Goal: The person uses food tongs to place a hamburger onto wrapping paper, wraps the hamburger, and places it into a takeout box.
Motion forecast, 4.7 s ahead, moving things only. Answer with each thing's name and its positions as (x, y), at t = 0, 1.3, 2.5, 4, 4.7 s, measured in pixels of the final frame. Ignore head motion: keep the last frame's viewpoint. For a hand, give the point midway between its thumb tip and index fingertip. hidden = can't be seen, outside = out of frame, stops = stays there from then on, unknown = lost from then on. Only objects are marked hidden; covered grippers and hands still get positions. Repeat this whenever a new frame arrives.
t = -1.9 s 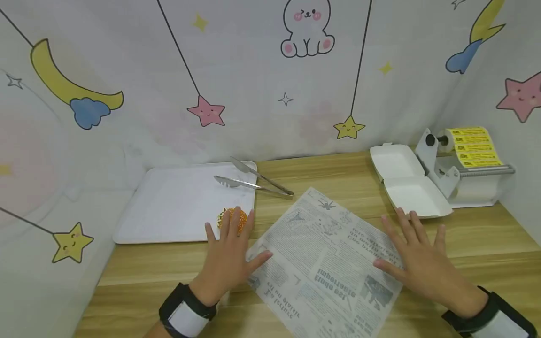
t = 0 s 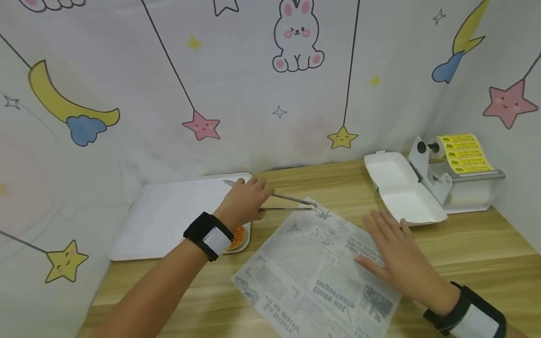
metal food tongs: (270, 200) (305, 265) (265, 241) (374, 269) (372, 277)
sesame bun hamburger: (235, 235) (235, 235) (235, 235) (329, 254) (326, 262)
left hand: (262, 203) (298, 266) (262, 318) (259, 301) (259, 302)
right hand: (352, 237) (314, 265) (276, 245) (396, 284) (393, 288)

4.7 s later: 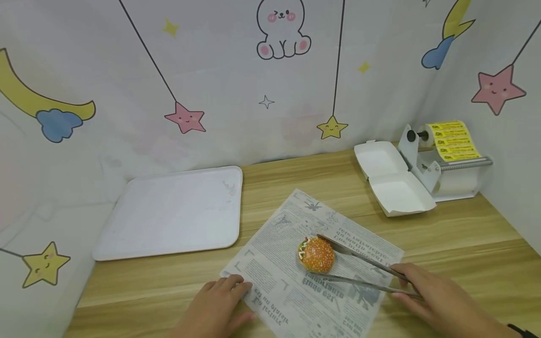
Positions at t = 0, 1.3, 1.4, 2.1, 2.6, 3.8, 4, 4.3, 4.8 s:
metal food tongs: (362, 269) (294, 244) (294, 247) (272, 256) (187, 208) (185, 222) stops
left hand: (249, 298) (266, 244) (265, 242) (255, 231) (181, 194) (180, 210) (189, 192) (259, 196) (292, 211)
right hand: (382, 279) (317, 262) (314, 269) (307, 295) (350, 272) (361, 270) (363, 269) (365, 277) (364, 278)

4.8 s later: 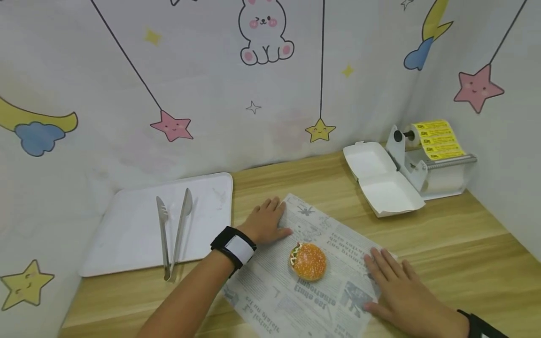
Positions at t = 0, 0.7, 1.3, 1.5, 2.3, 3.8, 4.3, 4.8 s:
newsprint-patterned wrapping paper: (306, 269) (305, 270) (305, 278) (305, 277) (307, 281) (309, 279) (311, 268) (310, 265)
left hand: (284, 215) (289, 210) (294, 230) (294, 262) (299, 286) (300, 273) (301, 272) (302, 255)

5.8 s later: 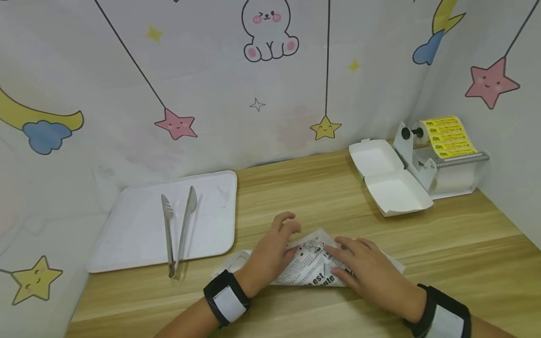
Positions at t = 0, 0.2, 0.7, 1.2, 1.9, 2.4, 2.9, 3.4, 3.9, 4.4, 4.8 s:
left hand: (295, 237) (294, 237) (290, 236) (307, 261) (297, 249) (297, 250) (300, 251) (303, 252) (304, 252) (303, 254) (309, 261)
right hand: (321, 257) (321, 256) (320, 260) (321, 260) (330, 275) (332, 246) (326, 241) (326, 238) (327, 240) (323, 242) (321, 248)

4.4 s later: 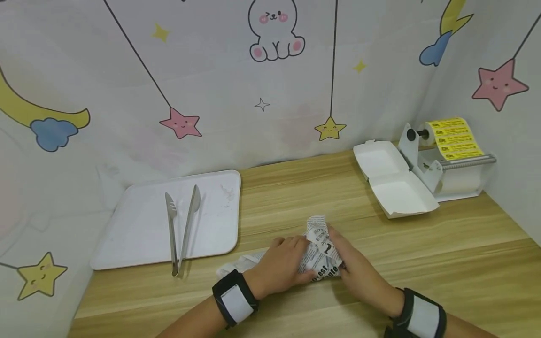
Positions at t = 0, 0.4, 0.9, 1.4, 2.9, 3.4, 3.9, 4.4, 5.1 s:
newsprint-patterned wrapping paper: (317, 256) (311, 257) (308, 258) (307, 261) (303, 260) (295, 258) (295, 259) (292, 259) (300, 257)
left hand: (307, 254) (312, 262) (303, 251) (292, 246) (287, 254) (259, 233) (249, 246) (249, 231) (275, 248)
right hand: (327, 242) (325, 249) (318, 248) (324, 247) (308, 251) unknown

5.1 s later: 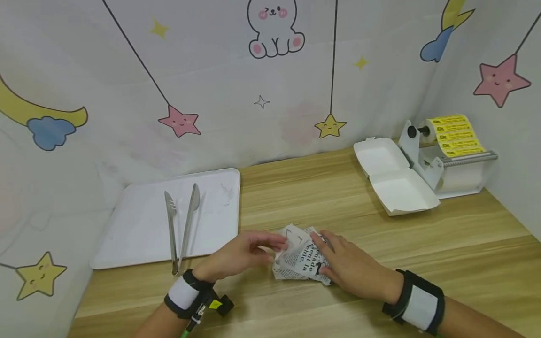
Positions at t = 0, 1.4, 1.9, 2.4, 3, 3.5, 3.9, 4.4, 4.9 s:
newsprint-patterned wrapping paper: (300, 255) (315, 256) (314, 257) (313, 258) (310, 258) (310, 258) (311, 258) stops
left hand: (275, 247) (304, 240) (303, 242) (302, 243) (300, 250) stops
right hand: (311, 250) (309, 253) (313, 252) (309, 248) (316, 256) (316, 255) (316, 254) (331, 227) (463, 161)

